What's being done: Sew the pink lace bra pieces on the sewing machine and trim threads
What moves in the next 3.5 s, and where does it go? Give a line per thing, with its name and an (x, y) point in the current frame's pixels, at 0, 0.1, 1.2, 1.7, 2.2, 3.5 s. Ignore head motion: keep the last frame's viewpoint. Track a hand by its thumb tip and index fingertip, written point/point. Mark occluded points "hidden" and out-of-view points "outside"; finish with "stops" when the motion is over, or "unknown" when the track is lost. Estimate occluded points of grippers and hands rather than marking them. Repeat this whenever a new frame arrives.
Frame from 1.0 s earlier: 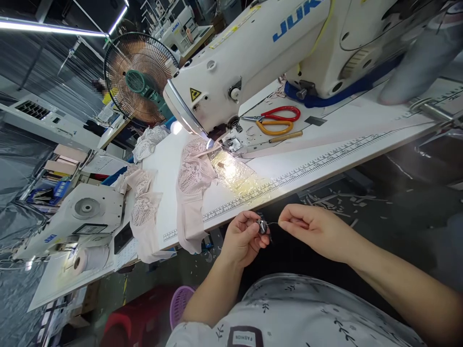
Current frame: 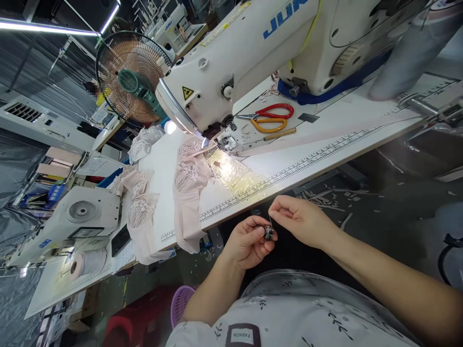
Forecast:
metal bobbin case: (268, 233) (269, 234) (278, 244) (250, 226) (249, 231) (252, 234)
left hand: (265, 229)/(266, 225) (265, 229)/(266, 225) (277, 247)/(281, 236) (253, 231)/(250, 217) (250, 238)/(248, 224) (253, 237)/(254, 226)
right hand: (271, 213)/(277, 221) (274, 209)/(278, 217) (305, 173)/(306, 175) unknown

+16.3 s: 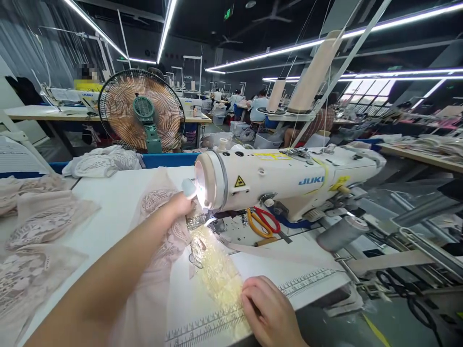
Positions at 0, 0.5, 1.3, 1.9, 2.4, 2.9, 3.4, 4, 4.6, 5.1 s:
pink lace bra piece: (161, 245) (161, 245) (161, 245) (161, 245) (161, 245) (161, 245) (147, 273) (175, 274) (196, 267) (197, 273)

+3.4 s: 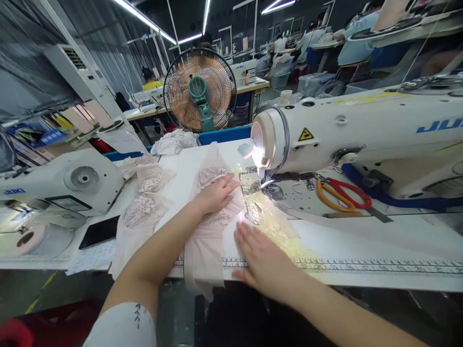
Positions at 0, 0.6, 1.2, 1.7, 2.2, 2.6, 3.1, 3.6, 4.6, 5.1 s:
pink lace bra piece: (211, 216) (234, 217) (251, 219) (251, 223) (251, 225) (253, 225) (254, 229) (255, 228) (253, 201) (255, 200)
left hand: (230, 195)/(238, 184) (246, 184)/(243, 187) (257, 201)/(264, 194) (269, 210)/(263, 196) (272, 209)/(262, 203) (275, 220)/(268, 203) (277, 226)/(267, 206) (278, 222)/(270, 202) (263, 224)/(261, 202) (256, 212)/(257, 192)
right hand: (233, 272)/(234, 235) (253, 229)/(244, 218) (276, 228)/(269, 219) (278, 230)/(270, 225) (280, 231)/(273, 226) (279, 225)/(272, 229) (283, 232)/(276, 227) (283, 227)/(276, 223) (284, 219)/(276, 213) (280, 215)/(273, 207)

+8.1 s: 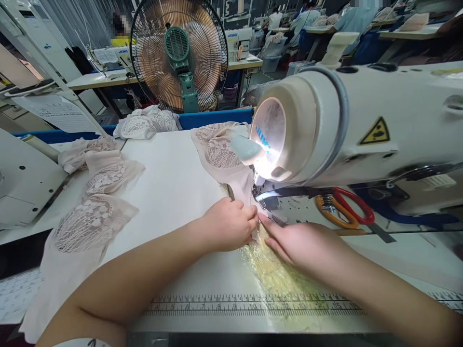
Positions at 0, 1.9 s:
pink lace bra piece: (231, 166) (233, 175)
pink lace bra piece: (87, 220) (196, 274)
left hand: (254, 239)/(252, 221) (203, 339)/(208, 330)
right hand: (272, 237)/(263, 217) outside

